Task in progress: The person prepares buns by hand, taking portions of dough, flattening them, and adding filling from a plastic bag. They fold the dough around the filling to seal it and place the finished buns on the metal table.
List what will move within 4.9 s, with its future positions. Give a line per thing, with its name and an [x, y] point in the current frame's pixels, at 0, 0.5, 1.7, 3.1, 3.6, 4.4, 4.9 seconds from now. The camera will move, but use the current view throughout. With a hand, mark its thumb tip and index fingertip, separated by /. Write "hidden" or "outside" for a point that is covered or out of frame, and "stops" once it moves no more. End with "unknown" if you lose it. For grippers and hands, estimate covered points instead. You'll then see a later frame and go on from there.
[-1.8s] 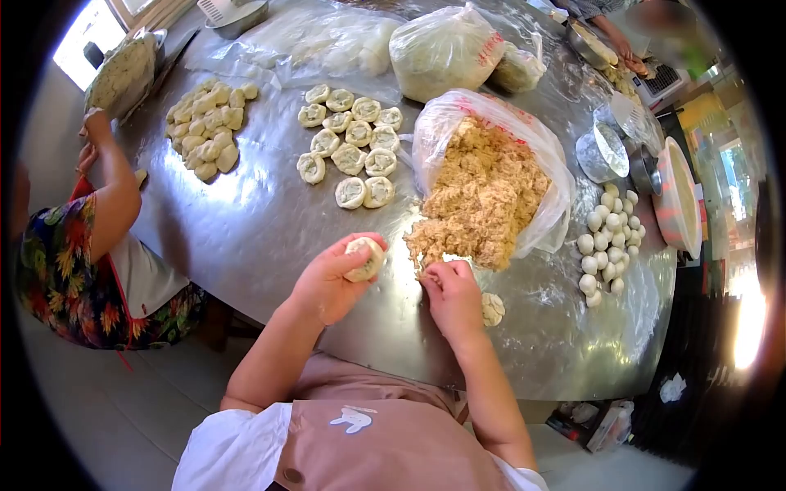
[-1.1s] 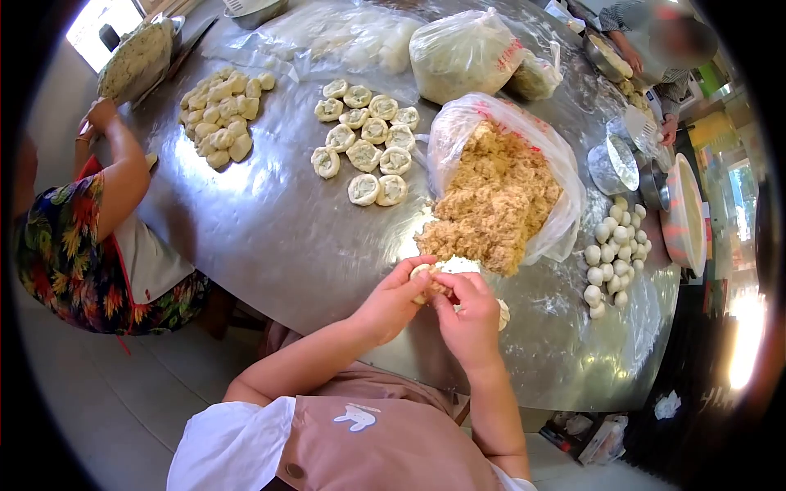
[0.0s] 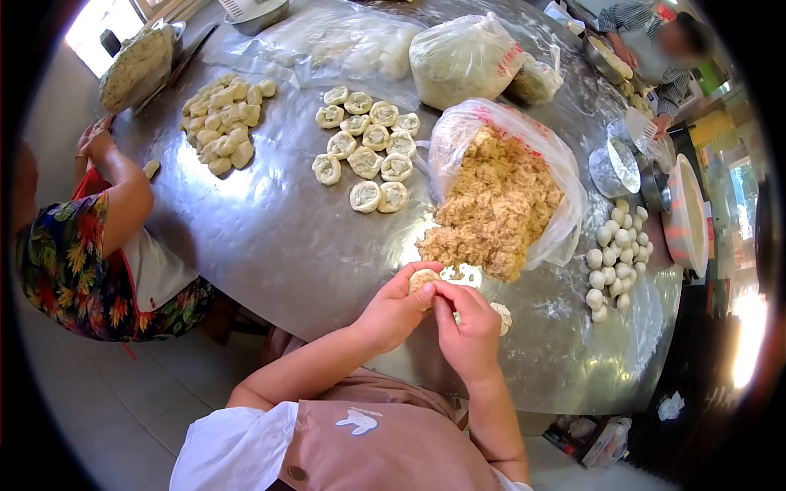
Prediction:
white dough bun: [424, 285] [422, 289] [500, 303] hidden hidden [480, 336] [514, 326]
left hand: [430, 284]/[439, 268] [421, 274]/[439, 262] [459, 300]/[478, 274] [454, 368]/[478, 313] [442, 316]/[445, 302] [433, 253]/[428, 305] [474, 295]/[482, 298]
right hand: [438, 299]/[442, 283] [459, 291]/[476, 272] [513, 281]/[489, 249] [505, 275]/[496, 254] [433, 316]/[441, 308] [510, 325]/[533, 304] [495, 321]/[461, 298]

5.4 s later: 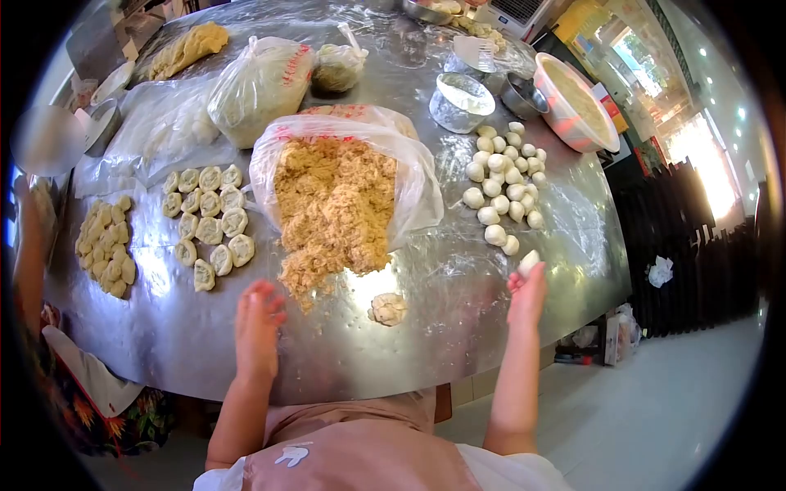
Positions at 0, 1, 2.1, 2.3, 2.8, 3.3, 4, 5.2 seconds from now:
white dough bun: [529, 263] [546, 230] stops
white dough bun: [204, 276] [215, 297] [310, 302] [302, 306] [311, 304] [323, 315] [328, 311] hidden
left hand: [253, 294]/[263, 282] [216, 283]/[209, 287] [300, 306]/[305, 289] [288, 304]/[297, 288] [296, 308]/[300, 289] [294, 320]/[310, 298] [315, 325]/[324, 298] [286, 329]/[319, 282]
right hand: [544, 263]/[528, 263] [305, 309]/[307, 292] [298, 316]/[296, 304] [295, 327]/[293, 306] [312, 310]/[315, 291] [283, 356]/[297, 285] [284, 339]/[290, 304] [309, 304]/[316, 255]

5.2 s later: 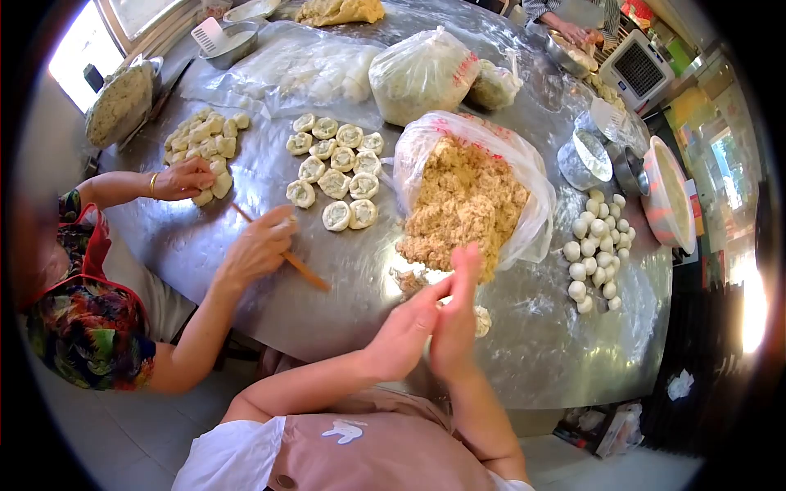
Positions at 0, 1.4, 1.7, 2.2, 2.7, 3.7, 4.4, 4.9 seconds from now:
white dough bun: hidden [419, 322] [415, 321] [519, 313] [597, 300] stops
white dough bun: hidden [307, 222] [307, 222] [307, 222] [307, 222] [316, 257] [396, 289] [409, 290]
left hand: [431, 307]/[455, 275] [419, 296]/[438, 303] [425, 298]/[444, 294] [444, 295]/[456, 308] [337, 235]/[320, 218] [307, 240]/[322, 233] [392, 277]/[407, 272] [411, 282]/[420, 270]
right hand: [451, 292]/[467, 251] [440, 325]/[409, 304] [458, 312]/[408, 306] [451, 313]/[435, 297] [616, 322]/[603, 312] [437, 299]/[449, 278] [441, 286]/[445, 278] [424, 299]/[424, 288]

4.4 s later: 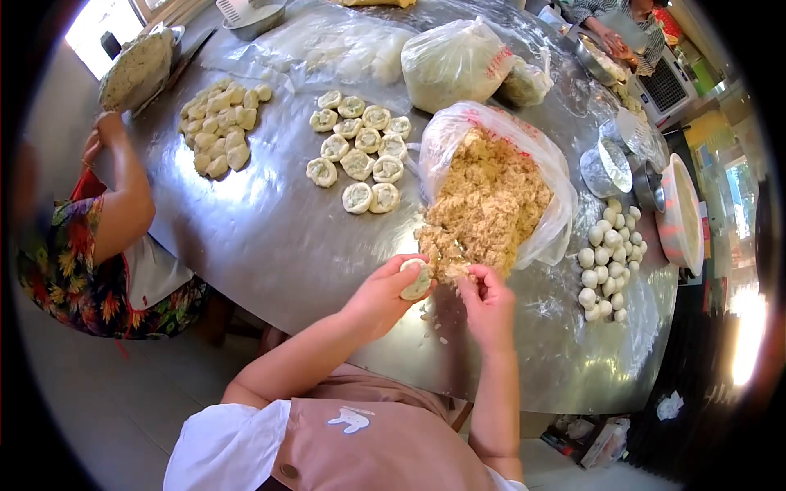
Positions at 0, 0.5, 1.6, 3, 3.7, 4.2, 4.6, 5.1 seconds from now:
white dough bun: [415, 279] [430, 281] [440, 304] hidden [417, 290] [409, 299] [416, 301] [423, 303]
left hand: [413, 266]/[428, 262] [431, 272]/[441, 262] [452, 300]/[464, 282] [466, 306]/[470, 287] [413, 253]/[444, 251] [446, 292]/[461, 289] [433, 273]/[461, 295] [434, 289]/[455, 303]
right hand: [461, 279]/[464, 272] [445, 292]/[445, 281] [461, 292]/[451, 280] [502, 270]/[507, 241] [456, 297]/[436, 277] [456, 304]/[427, 284] [439, 304]/[435, 284] [461, 323]/[438, 287]

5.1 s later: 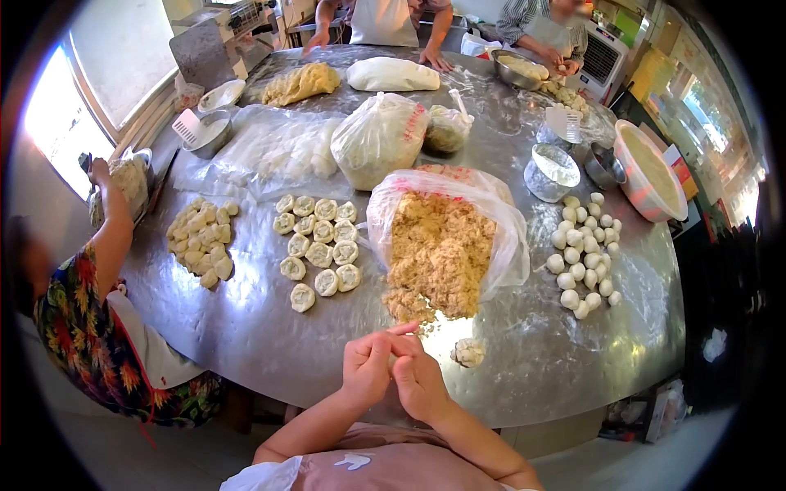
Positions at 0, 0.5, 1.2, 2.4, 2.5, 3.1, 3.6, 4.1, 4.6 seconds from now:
white dough bun: [403, 355] [413, 356] [605, 313] stops
white dough bun: [302, 297] [302, 297] [302, 297] [378, 341] [387, 338] [396, 334] [395, 332] [402, 337] [429, 353]
left hand: [380, 341]/[410, 347] [392, 330]/[425, 335] [296, 303]/[278, 293] [382, 333]/[390, 326] [388, 330]/[397, 324] [401, 330]/[407, 318] [405, 335]/[413, 322] [403, 337]/[411, 324] [421, 337]/[430, 329]
right hand: [404, 362]/[388, 339] [442, 338]/[400, 348] [617, 325]/[611, 323] [425, 321]/[427, 314] [421, 325]/[420, 314] [415, 339]/[419, 318] [410, 341]/[410, 324] [416, 346]/[416, 333] [416, 367]/[444, 322]

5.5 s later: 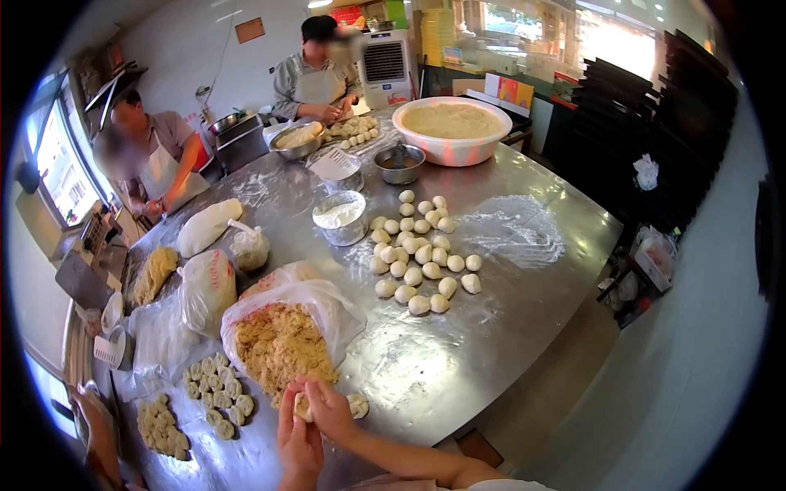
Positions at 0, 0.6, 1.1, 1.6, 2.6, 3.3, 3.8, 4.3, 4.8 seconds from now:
white dough bun: [303, 406] hidden hidden [214, 431] [200, 441] [218, 442] [223, 432] [404, 281] [382, 295]
left hand: [292, 410]/[296, 393] [253, 440]/[262, 404] [268, 426]/[287, 411] [235, 427]/[252, 421] [229, 430]/[238, 414] [250, 430]/[272, 419] [252, 420]/[273, 412] [223, 429]/[210, 434] [232, 430]/[226, 424]
right hand: [307, 387]/[297, 384] [277, 417]/[278, 423] [256, 396]/[260, 368] [250, 441]/[249, 424] [262, 427]/[263, 438] [261, 433]/[268, 434] [283, 408]/[278, 427] [442, 262]/[435, 262] [308, 396]/[311, 375]

